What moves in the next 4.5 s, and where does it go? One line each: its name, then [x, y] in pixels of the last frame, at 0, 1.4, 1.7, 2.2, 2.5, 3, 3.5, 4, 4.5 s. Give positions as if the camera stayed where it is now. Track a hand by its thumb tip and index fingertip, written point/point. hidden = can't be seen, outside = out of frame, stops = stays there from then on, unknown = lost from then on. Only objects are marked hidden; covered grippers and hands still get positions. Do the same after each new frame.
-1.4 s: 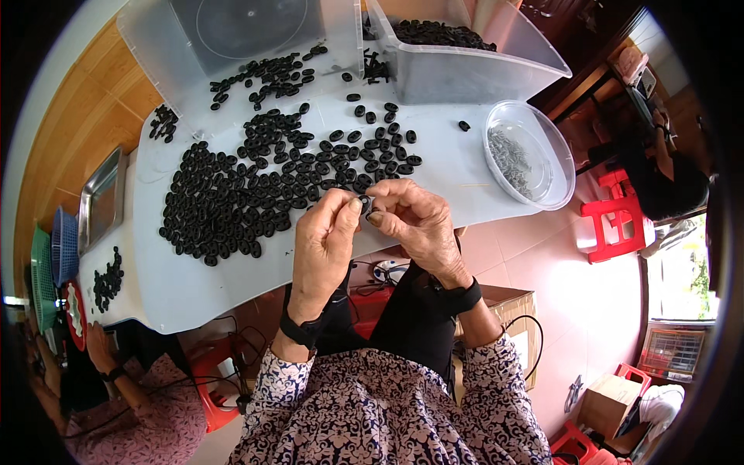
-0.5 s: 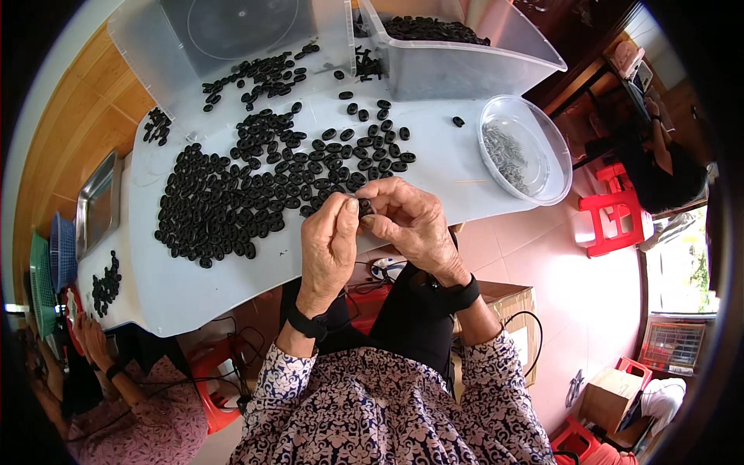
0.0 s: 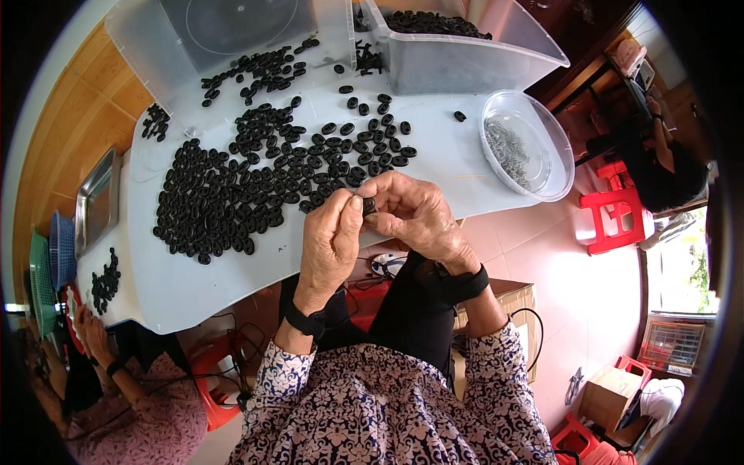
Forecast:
black oval plastic cord lock: [369, 206] [369, 215] [371, 216] [376, 208] [407, 65] hidden hidden hidden hidden
small black plastic plunger: hidden hidden hidden hidden hidden [296, 135] [301, 122] [311, 131] [307, 133]
left hand: [360, 197]/[354, 214] [362, 202]/[362, 216] [363, 203]/[364, 215] [367, 204]/[366, 213] [349, 203]/[356, 224] [358, 210]/[351, 225] [360, 213]/[352, 229] stops
right hand: [370, 219]/[360, 196] [360, 232]/[374, 211] [361, 228]/[377, 213] [370, 217]/[374, 211] [425, 67]/[422, 59] [305, 141]/[296, 128] [308, 119]/[300, 113] [315, 129]/[312, 120] [310, 126]/[308, 120]

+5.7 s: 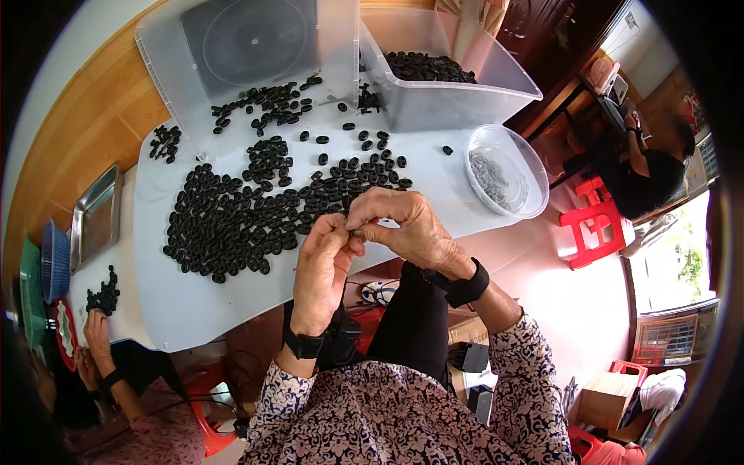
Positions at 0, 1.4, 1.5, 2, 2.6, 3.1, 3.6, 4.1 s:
small black plastic plunger: [352, 232] [366, 241] [366, 240] [361, 240] [352, 240] stops
left hand: [337, 226]/[348, 222] [361, 247]/[361, 248] [362, 247]/[360, 247] [354, 245]/[354, 245] [348, 241]/[348, 242] stops
right hand: [362, 233]/[352, 223] [395, 186]/[390, 183] [387, 182]/[380, 176] [374, 195]/[371, 182] [493, 152]/[495, 154] [497, 150]/[500, 152] [499, 147]/[498, 145] [502, 152]/[501, 152]

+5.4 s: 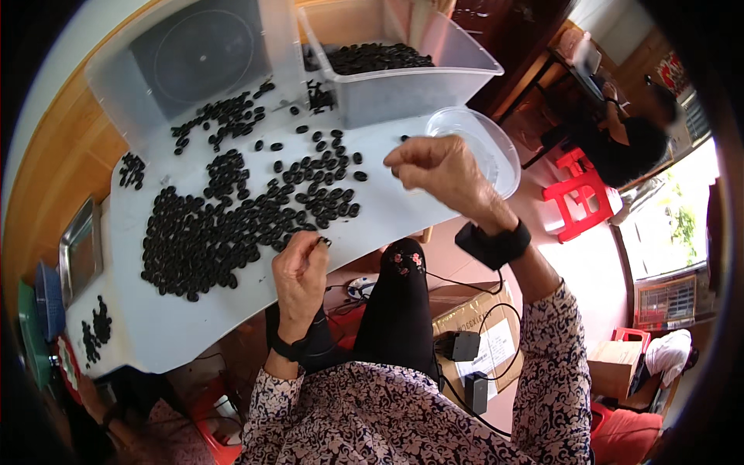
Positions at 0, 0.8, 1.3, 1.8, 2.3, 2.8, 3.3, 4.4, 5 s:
small black plastic plunger: [324, 242] [335, 243] [335, 242] [337, 241] [334, 237] [330, 205] hidden hidden hidden
right hand: [401, 174]/[394, 167] [344, 236]/[337, 220] [343, 238]/[337, 223] [336, 235]/[341, 238] [336, 229]/[339, 234] [333, 205]/[329, 204] [245, 185]/[240, 181] [256, 184]/[252, 179] [255, 193]/[252, 188]

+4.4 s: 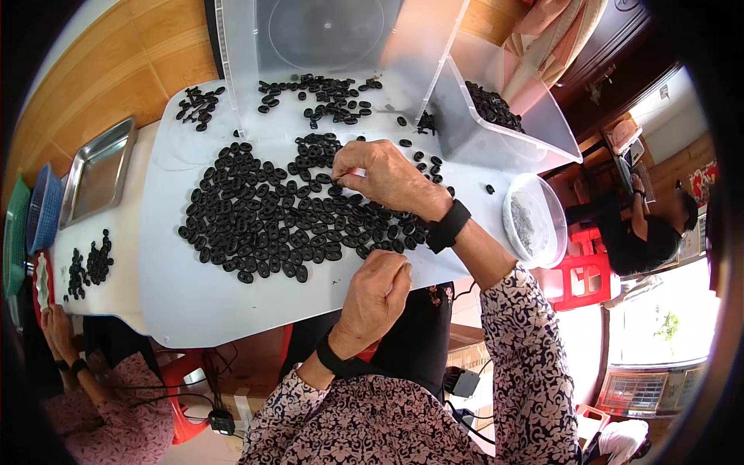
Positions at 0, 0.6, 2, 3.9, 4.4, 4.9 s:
small black plastic plunger: hidden hidden [383, 247] [412, 257] [400, 248] hidden
black oval plastic shell: hidden hidden hidden [430, 256] [407, 252] [399, 250]
left hand: [405, 270]/[404, 267] [403, 269]/[401, 267] [379, 250]/[390, 246] [402, 255]/[410, 264] [392, 247]/[392, 256] [394, 254]/[383, 258]
right hand: [344, 179]/[341, 173] [337, 188]/[336, 181] [403, 245]/[390, 233] [432, 254]/[428, 252] [412, 258]/[410, 242] [408, 261]/[402, 238]

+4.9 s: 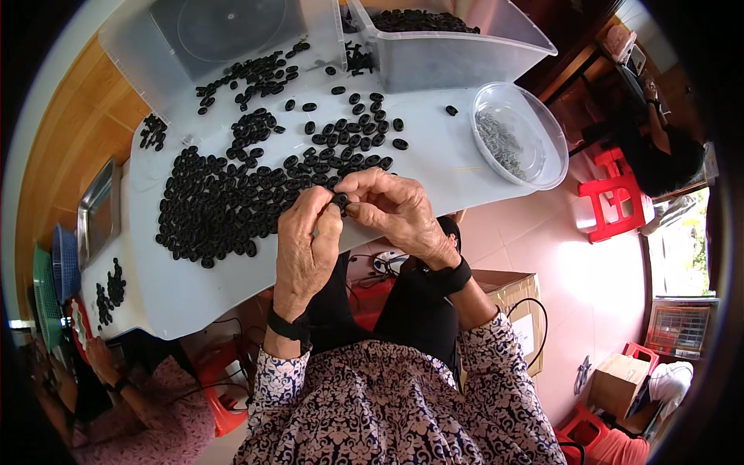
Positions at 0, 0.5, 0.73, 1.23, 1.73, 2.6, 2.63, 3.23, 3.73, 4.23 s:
black oval plastic shell: [341, 202] [345, 195] [344, 198] [346, 199] [348, 210] [348, 216] stops
left hand: [334, 208]/[326, 215] [335, 194]/[341, 202] [335, 195]/[340, 208] [336, 193]/[338, 211] [337, 198]/[331, 221] [337, 204]/[332, 224] [337, 204]/[332, 224] [338, 207]/[332, 220] [340, 208]/[334, 223] [342, 205]/[336, 225]
right hand: [352, 212]/[340, 189] [355, 204]/[345, 182] [353, 206]/[342, 185] [351, 210]/[343, 186] [338, 232]/[342, 200] [336, 237]/[343, 206] [336, 237]/[343, 207] [338, 233]/[347, 210] [340, 231]/[351, 212] [346, 225]/[349, 213]

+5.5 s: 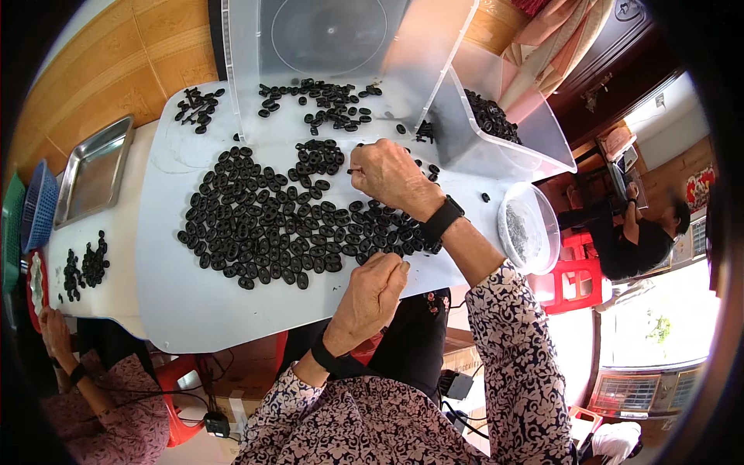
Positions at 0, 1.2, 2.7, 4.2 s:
small black plastic plunger: [351, 171] [396, 257] [395, 275] [400, 279]
left hand: [405, 268]/[393, 278] [393, 256]/[394, 266] [391, 279]/[390, 277] [397, 284]/[397, 274]
right hand: [362, 170]/[363, 167] [403, 263]/[403, 259] [413, 227]/[405, 220] [392, 217]/[381, 205]

